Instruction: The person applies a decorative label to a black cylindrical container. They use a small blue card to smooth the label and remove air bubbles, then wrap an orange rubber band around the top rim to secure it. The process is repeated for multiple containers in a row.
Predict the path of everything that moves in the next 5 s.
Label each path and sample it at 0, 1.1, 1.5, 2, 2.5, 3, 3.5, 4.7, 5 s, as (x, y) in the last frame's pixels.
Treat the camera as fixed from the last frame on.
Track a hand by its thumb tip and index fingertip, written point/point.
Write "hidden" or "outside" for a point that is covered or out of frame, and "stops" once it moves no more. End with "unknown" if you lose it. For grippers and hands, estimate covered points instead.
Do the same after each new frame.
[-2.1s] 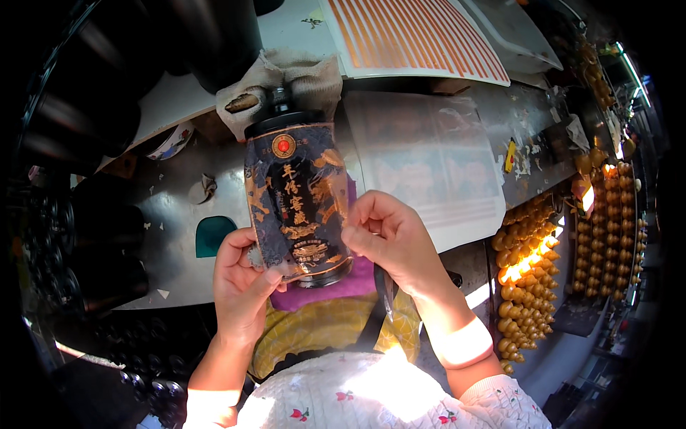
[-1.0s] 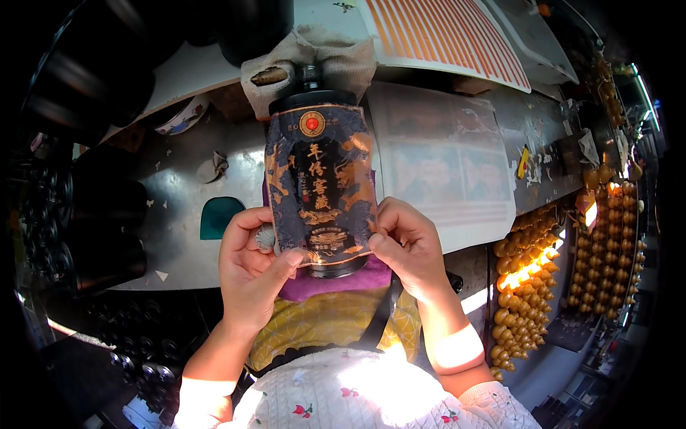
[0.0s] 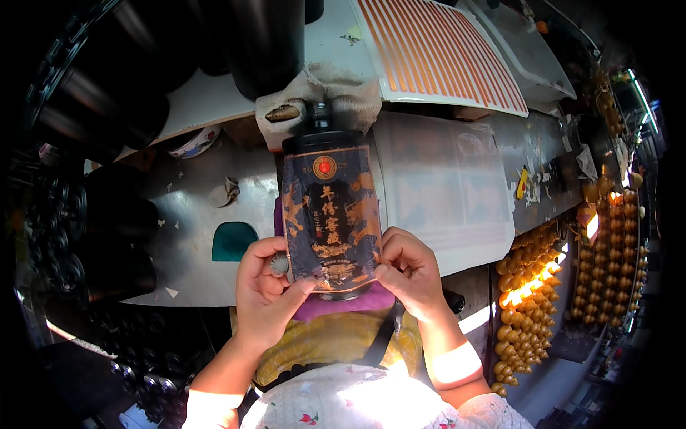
small blue card: (399, 311) (382, 225) (380, 222) (379, 220) (380, 220) (395, 286) (399, 283) hidden hidden
left hand: (311, 285)/(287, 242) (279, 167)/(274, 163) (276, 168)/(274, 164) (272, 165)/(272, 161) (272, 164)/(275, 161) (323, 241)/(277, 183) (331, 255)/(279, 182) (328, 264)/(278, 166) (332, 277)/(272, 165)
right hand: (374, 269)/(386, 271) (361, 163)/(367, 146) (363, 154)/(366, 148) (366, 149)/(367, 146) (365, 149)/(367, 148) (349, 251)/(361, 162) (353, 256)/(355, 166) (346, 262)/(370, 149) (348, 265)/(371, 146)

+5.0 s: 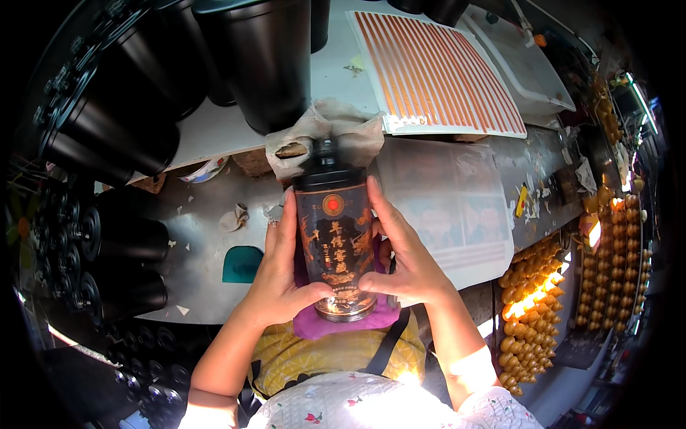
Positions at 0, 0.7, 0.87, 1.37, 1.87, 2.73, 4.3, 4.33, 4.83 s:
black cylindrical bottle: (336, 240) (334, 239) (333, 238) (333, 239) (334, 240) (336, 239) (326, 237) (327, 236) (312, 232)
clear label with gold print: (338, 249) (335, 246) (334, 245) (334, 246) (335, 246) (335, 246) (322, 243) (321, 243) (300, 240)
small blue card: hidden (401, 274) (400, 275) (403, 277) hidden hidden (369, 164) (368, 174) (352, 311)
left hand: (338, 300)/(281, 194) (324, 309)/(288, 229) (322, 306)/(289, 230) (325, 307)/(285, 223) (334, 299)/(288, 201) (330, 290)/(278, 188) (350, 308)/(290, 233) (350, 309)/(287, 233) (336, 313)/(268, 231)
right hand: (353, 289)/(374, 178) (370, 300)/(374, 205) (367, 300)/(371, 206) (369, 297)/(375, 201) (351, 291)/(371, 186) (352, 297)/(372, 178) (370, 201)/(375, 176) (366, 227)/(370, 206) (367, 304)/(366, 304)

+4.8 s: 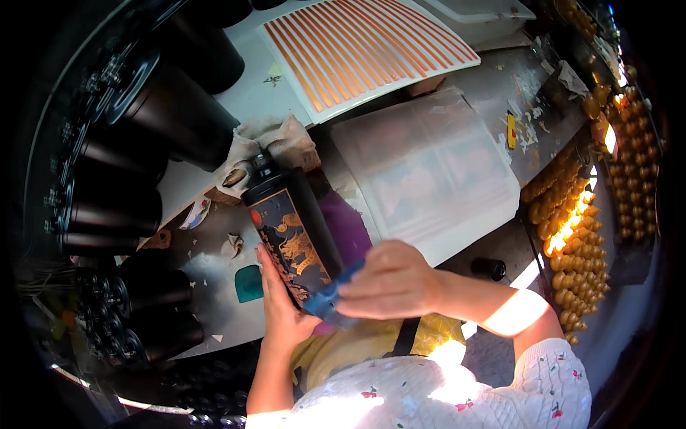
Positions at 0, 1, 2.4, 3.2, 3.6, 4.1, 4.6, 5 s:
black cylindrical bottle: (294, 236) (315, 231) (326, 224) (310, 232) (307, 237) stops
clear label with gold print: (287, 247) (320, 239) (342, 229) (321, 236) (316, 240) (318, 239) (316, 241) (308, 244)
small blue card: (333, 300) (281, 166) (303, 238) (355, 317) (377, 309) (379, 292) (376, 294) (385, 293)
left hand: (342, 303)/(258, 247) (341, 300)/(252, 264) (343, 289)/(297, 252) (320, 287)/(278, 241) (314, 289)/(273, 236) (318, 269)/(296, 212) (295, 246)/(270, 187) (337, 296)/(268, 243)
right hand: (350, 290)/(341, 291) (307, 214)/(286, 201) (318, 256)/(292, 244) (371, 313)/(359, 313) (385, 307)/(383, 297) (355, 304)/(349, 237) (352, 303)/(344, 231) (365, 295)/(350, 227)

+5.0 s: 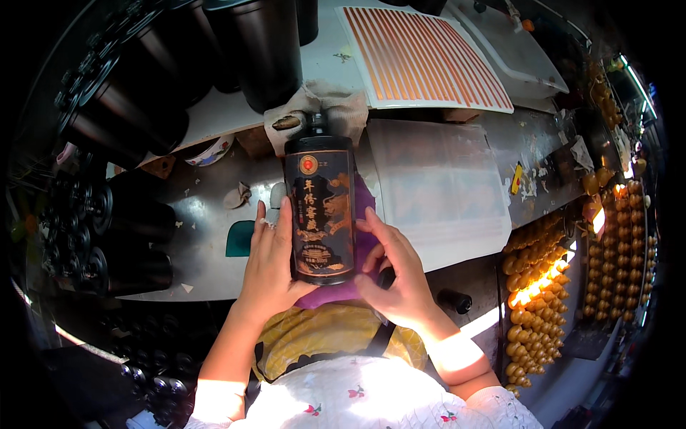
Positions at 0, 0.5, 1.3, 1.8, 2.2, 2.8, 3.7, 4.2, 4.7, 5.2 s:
small blue card: (385, 279) (384, 301) (382, 239) (361, 201) (349, 195) (346, 197) (377, 203) (378, 199) (380, 196) (381, 192)
left hand: (330, 275)/(287, 200) (334, 274)/(270, 204) (303, 261)/(285, 201) (302, 218)/(281, 156) (308, 250)/(276, 167) (332, 276)/(283, 196) (318, 273)/(289, 200) stops
right hand: (362, 278)/(372, 208) (358, 265)/(359, 221) (385, 237)/(393, 207) (359, 201)/(374, 174) (362, 209)/(371, 192) (366, 222)/(367, 211) (359, 161)/(360, 167) (348, 157)/(358, 161) stops

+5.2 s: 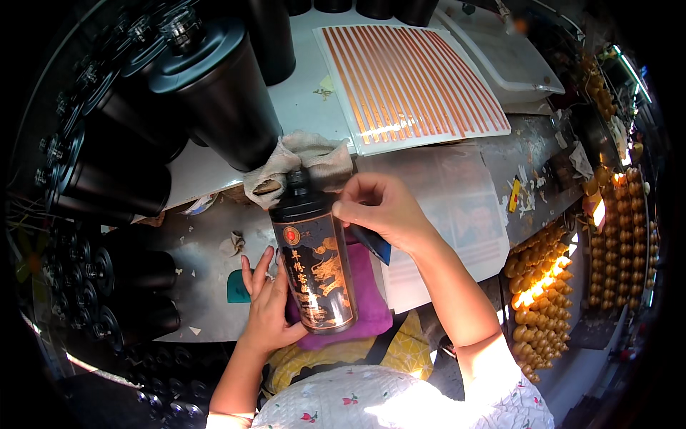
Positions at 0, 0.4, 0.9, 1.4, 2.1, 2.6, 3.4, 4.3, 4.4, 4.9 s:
clear label with gold print: (315, 270) (316, 270) (318, 270) (311, 275) (478, 175) (477, 75) (510, 41) (324, 332) (319, 334) (326, 378)
small blue card: (373, 243) (374, 229) (369, 239) (369, 263) (527, 180) (536, 134) (539, 83) (404, 362) (406, 361) (428, 395)
left hand: (319, 312)/(283, 254) (318, 311)/(284, 255) (325, 315)/(287, 257) (323, 315)/(286, 258) (315, 321)/(261, 262) (289, 325)/(253, 267) (286, 294)/(248, 235) (334, 328)/(313, 295) (329, 332)/(292, 310) (289, 358)/(260, 347)
right hand: (333, 210)/(349, 212) (339, 218)/(346, 213) (341, 218)/(349, 212) (340, 252)/(346, 251) (521, 99)/(518, 97) (492, 70)/(496, 71) (531, 38)/(536, 36) (356, 310)/(354, 302) (361, 309)/(362, 301) (390, 354)/(390, 354)

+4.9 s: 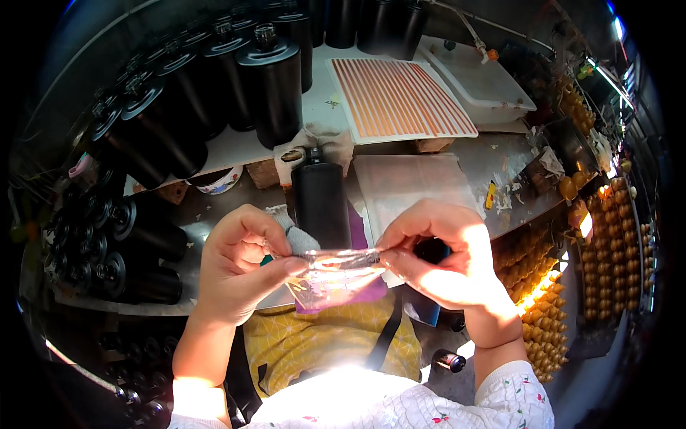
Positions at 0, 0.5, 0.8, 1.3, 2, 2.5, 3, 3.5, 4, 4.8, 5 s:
clear label with gold print: (334, 276) (324, 234) (323, 228) (323, 225) (322, 223) (324, 224) (323, 224) (325, 225) stops
small blue card: (424, 292) (372, 234) (367, 225) (364, 222) (363, 222) (385, 276) (381, 289) stops
left hand: (303, 262)/(281, 246) (296, 196)/(284, 177) (293, 187)/(282, 170) (289, 180)/(280, 166) (294, 176)/(282, 162) (297, 248)/(293, 236) (300, 266)/(290, 265) (300, 267)/(289, 270) (301, 271)/(289, 273) (305, 274)/(297, 274) (305, 275)/(297, 275)
right hand: (387, 251)/(387, 242) (351, 189)/(355, 189) (349, 179)/(352, 183) (347, 175)/(349, 179) (346, 175)/(349, 177) (354, 248)/(361, 243) (353, 262)/(364, 260) (354, 267)/(366, 264) (354, 271)/(366, 267) stops

